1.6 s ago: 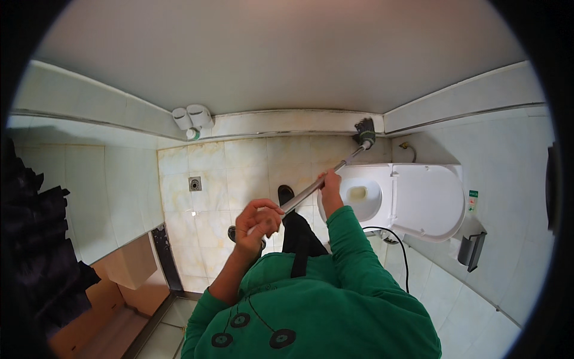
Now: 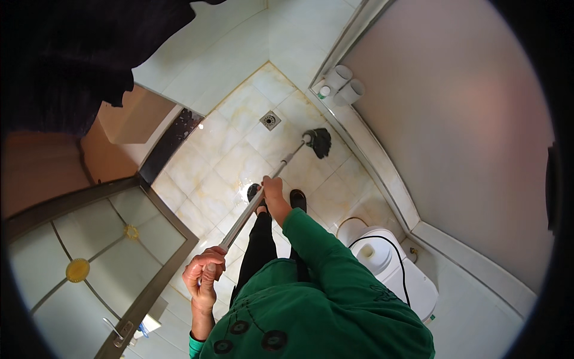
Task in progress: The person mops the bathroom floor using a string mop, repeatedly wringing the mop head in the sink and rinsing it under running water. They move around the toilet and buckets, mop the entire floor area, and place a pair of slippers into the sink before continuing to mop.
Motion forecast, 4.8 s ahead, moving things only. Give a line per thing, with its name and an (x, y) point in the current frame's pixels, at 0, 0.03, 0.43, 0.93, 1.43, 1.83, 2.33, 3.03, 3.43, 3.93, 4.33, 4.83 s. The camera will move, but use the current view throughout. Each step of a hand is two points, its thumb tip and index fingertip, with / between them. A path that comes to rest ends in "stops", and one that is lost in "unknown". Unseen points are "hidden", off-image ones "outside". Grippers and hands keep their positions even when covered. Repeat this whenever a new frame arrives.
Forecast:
string mop with metal handle: (273, 177) (270, 176) (224, 161) (264, 137) (285, 154) (278, 180) (315, 232) (351, 290) (355, 254) (324, 191) (337, 186) (317, 203)
left hand: (212, 264)/(221, 261) (212, 267)/(221, 263) (202, 291)/(202, 284) (244, 209)/(244, 202) (296, 256)/(294, 251) (336, 280)/(330, 277) (380, 344)/(372, 344) (453, 321)/(449, 324) (434, 298)/(431, 295) (391, 262)/(389, 258) (392, 262)/(391, 257) (401, 294)/(400, 291)
right hand: (263, 177)/(265, 181) (260, 176)/(262, 180) (224, 165)/(224, 170) (266, 128)/(266, 132) (274, 171)/(276, 179) (273, 187)/(276, 191) (308, 229)/(313, 230) (359, 285)/(363, 284) (358, 246)/(360, 244) (325, 186)/(328, 185) (333, 179)/(335, 178) (321, 202)/(326, 201)

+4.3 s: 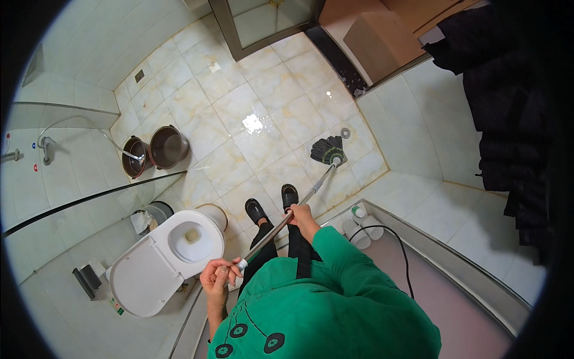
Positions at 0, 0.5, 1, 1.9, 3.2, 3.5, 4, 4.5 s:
string mop with metal handle: (297, 209) (295, 185) (317, 184) (308, 208) (292, 210) (244, 214) (202, 235) (262, 216)
left hand: (223, 266)/(229, 264) (187, 280)/(191, 278) (259, 240)/(263, 239) (244, 266)/(249, 264) (207, 271)/(213, 269) (140, 327)/(143, 319) (175, 333)/(178, 327) (200, 292)/(202, 287)
right hand: (290, 207)/(290, 209) (279, 191)/(279, 196) (311, 176)/(309, 179) (305, 199)/(303, 203) (295, 201)/(293, 206) (237, 215)/(237, 222) (203, 240)/(207, 245) (264, 216)/(265, 220)

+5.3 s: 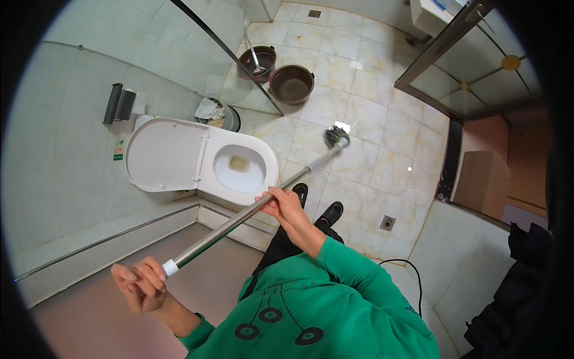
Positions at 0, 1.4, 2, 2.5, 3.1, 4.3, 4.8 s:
string mop with metal handle: (283, 187) (371, 221) (299, 154) (345, 174) (373, 227) (315, 75) (359, 125)
left hand: (126, 284)/(132, 279) (280, 224)/(282, 220) (179, 245)/(176, 244) (282, 220)/(287, 214) (351, 222)/(357, 219) (296, 87)/(308, 76) (312, 96)/(318, 99)
right hand: (272, 188)/(266, 192) (352, 213)/(347, 216) (280, 156)/(275, 160) (330, 170)/(325, 172) (368, 216)/(365, 218) (314, 90)/(311, 93) (351, 138)/(347, 142)

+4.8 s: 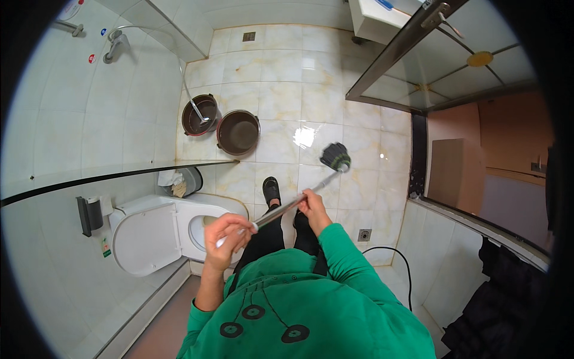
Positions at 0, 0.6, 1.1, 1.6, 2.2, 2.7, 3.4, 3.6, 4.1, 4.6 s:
string mop with metal handle: (303, 197) (336, 223) (338, 224) (336, 223) (339, 219) (339, 221) (334, 210) (320, 194) (296, 174) (305, 174)
left hand: (240, 229)/(246, 227) (300, 233)/(306, 233) (301, 236)/(306, 235) (298, 235)/(302, 233) (297, 226)/(300, 223) (300, 237)/(303, 232) (257, 238)/(263, 225) (196, 243)/(203, 224) (245, 214)/(250, 211) (258, 211)/(263, 210)
right hand: (304, 189)/(301, 195) (338, 211)/(339, 215) (337, 212)/(334, 215) (332, 213)/(330, 217) (333, 211)/(330, 217) (335, 214)/(334, 218) (330, 205)/(327, 209) (318, 189)/(312, 195) (308, 169)/(305, 172) (318, 170)/(317, 171)

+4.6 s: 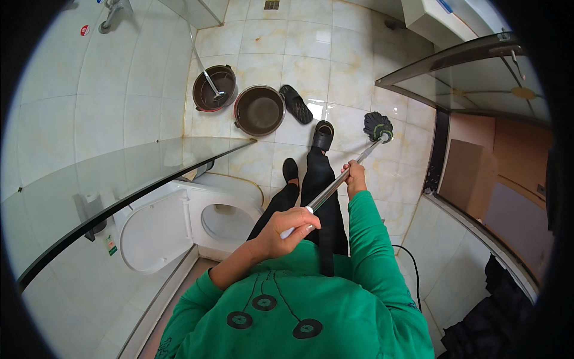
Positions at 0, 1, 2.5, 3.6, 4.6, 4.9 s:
string mop with metal handle: (345, 174) (324, 178) (341, 179) (345, 169) (378, 158) (376, 156)
black slide slipper: (323, 136) (323, 136) (323, 136) (323, 136) (323, 151) (321, 101)
left hand: (309, 229)/(317, 228) (283, 248)/(289, 247) (304, 264)/(312, 265) (280, 233)/(287, 226) (329, 219)/(326, 223) (331, 217)/(327, 223)
right hand: (348, 162)/(347, 164) (329, 164)/(328, 168) (344, 167)/(343, 170) (360, 174)/(354, 177) (331, 155)/(334, 159) (322, 105)/(332, 103)

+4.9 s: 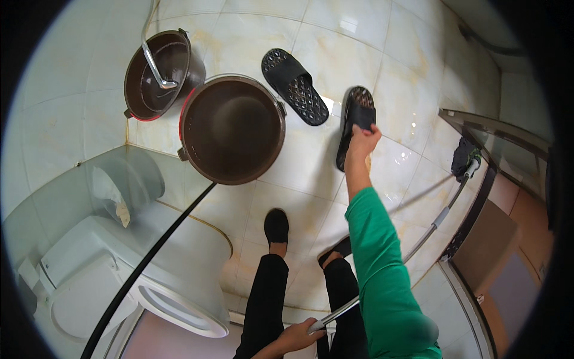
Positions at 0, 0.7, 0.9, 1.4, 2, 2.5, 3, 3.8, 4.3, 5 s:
string mop with metal handle: (418, 245) (424, 234) (426, 234) (417, 244) (451, 312) (513, 301) hidden hidden hidden hidden
black slide slipper: (294, 86) (287, 79) (287, 78) (329, 111) (533, 123) hidden hidden hidden hidden hidden
black slide slipper: (357, 126) (331, 80) (327, 80) (360, 99) (524, 94) hidden hidden hidden hidden hidden
left hand: (325, 333)/(317, 326) (324, 325)/(316, 312) (326, 323)/(319, 315) (327, 317)/(320, 317) outside outside unknown
right hand: (353, 127)/(370, 126) (297, 76)/(324, 79) (306, 79)/(322, 80) (354, 109)/(356, 108) (516, 126)/(515, 116) unknown

